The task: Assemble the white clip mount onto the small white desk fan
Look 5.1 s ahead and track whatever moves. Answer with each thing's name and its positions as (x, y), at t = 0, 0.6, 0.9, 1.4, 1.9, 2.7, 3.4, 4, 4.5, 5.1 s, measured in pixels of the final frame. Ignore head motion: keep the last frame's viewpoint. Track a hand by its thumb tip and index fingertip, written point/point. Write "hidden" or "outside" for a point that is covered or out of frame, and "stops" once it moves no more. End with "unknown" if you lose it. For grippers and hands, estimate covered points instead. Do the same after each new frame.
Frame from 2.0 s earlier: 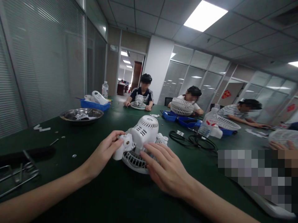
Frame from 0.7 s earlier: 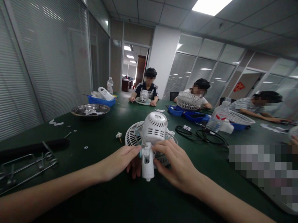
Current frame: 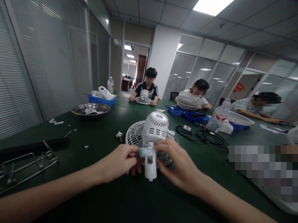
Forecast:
left hand: (140, 161)/(145, 165) (145, 153)/(145, 152) (138, 138)/(143, 144) (139, 147)/(141, 146) (141, 156)/(136, 138) (130, 134)/(131, 120) (127, 130)/(132, 123) (134, 138)/(136, 142) (115, 143)/(123, 136) (106, 129)/(107, 127)
right hand: (159, 161)/(153, 152) (159, 159)/(153, 151) (161, 159)/(151, 152) (160, 162)/(147, 148) (160, 164)/(146, 148) (163, 159)/(147, 142) (163, 163)/(145, 145) (180, 129)/(175, 131) (175, 136)/(172, 124) (171, 140)/(167, 135)

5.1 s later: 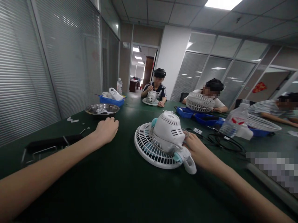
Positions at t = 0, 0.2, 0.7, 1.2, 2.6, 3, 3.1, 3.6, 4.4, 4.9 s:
white knob with brass bolt: hidden hidden hidden (131, 128) hidden (133, 151) (138, 169) (142, 154) (143, 173) (144, 186)
white plastic mount connector: hidden hidden (196, 132) (189, 141) hidden hidden hidden hidden (193, 152) (208, 151)
left hand: (116, 128)/(117, 126) (116, 128)/(119, 126) (135, 135)/(127, 140) (139, 133)/(132, 134) (142, 137)/(134, 148) (147, 153)/(137, 165) (152, 171)/(136, 179) (147, 159)/(143, 161) (160, 207)/(149, 185) (158, 168)/(150, 160)
right hand: (181, 143)/(176, 138) (183, 142)/(178, 135) (187, 143)/(186, 139) (187, 142)/(187, 140) unknown

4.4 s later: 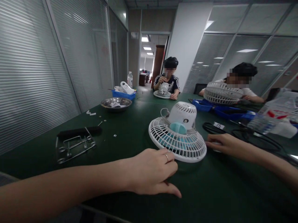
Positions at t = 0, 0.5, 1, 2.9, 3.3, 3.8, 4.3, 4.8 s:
small white desk fan: (179, 129) (178, 129) (178, 132) (174, 132) (173, 134) (173, 134) (174, 132) (176, 131)
white knob with brass bolt: (161, 166) (163, 179) stops
white plastic mount connector: (217, 149) (238, 151) stops
left hand: (182, 202)/(169, 178) (179, 164)/(168, 154) (160, 130)/(151, 124) (170, 112)/(168, 111) unknown
right hand: (206, 145)/(208, 149) (207, 142)/(208, 139) (227, 163)/(213, 146) (190, 170)/(188, 166) (187, 174)/(180, 165) (188, 174)/(184, 166) (187, 176)/(192, 171) (183, 189)/(188, 174)

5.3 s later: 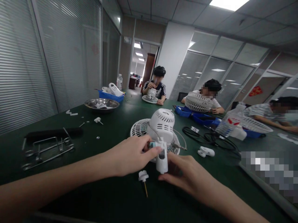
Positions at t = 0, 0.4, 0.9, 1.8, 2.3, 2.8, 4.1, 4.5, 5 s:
white knob with brass bolt: (144, 178) (144, 178) (143, 177) (147, 172) (146, 163) hidden hidden (153, 163) (153, 163)
left hand: (163, 146)/(155, 150) (150, 146)/(144, 144) (139, 132)/(139, 129) (142, 131)/(141, 129) (154, 145)/(149, 136) (148, 128)/(148, 138) (152, 135)/(145, 135) (144, 124)/(141, 124) (138, 123)/(139, 118)
right hand: (162, 174)/(161, 167) (150, 167)/(146, 165) (148, 186)/(138, 171) (158, 174)/(144, 166) (150, 177)/(142, 167) unknown

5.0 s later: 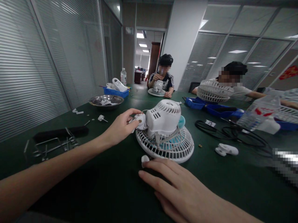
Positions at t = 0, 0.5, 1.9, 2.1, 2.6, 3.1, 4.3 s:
left hand: (142, 121)/(143, 115) (141, 127)/(142, 120) (157, 147)/(162, 145) (155, 143)/(158, 146) (155, 155)/(159, 152) (155, 152)/(158, 147) (160, 156)/(162, 150)
right hand: (158, 194)/(138, 175) (159, 192)/(141, 170) (179, 155)/(175, 153) (177, 157)/(172, 153) (176, 154)/(172, 152) (178, 151)/(173, 148) (175, 153)/(174, 156)

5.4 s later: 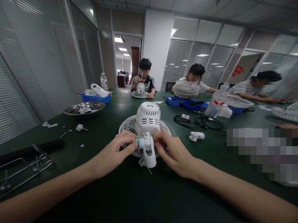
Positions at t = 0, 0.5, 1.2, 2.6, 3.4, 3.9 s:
left hand: (140, 146)/(143, 150) (138, 144)/(137, 135) (135, 138)/(135, 140) (140, 148)/(140, 146) (129, 131)/(131, 129) (137, 138)/(131, 163)
right hand: (157, 145)/(155, 144) (155, 148)/(151, 141) (154, 154)/(146, 142) (152, 155)/(148, 142) (152, 153)/(143, 141) (144, 165)/(143, 139)

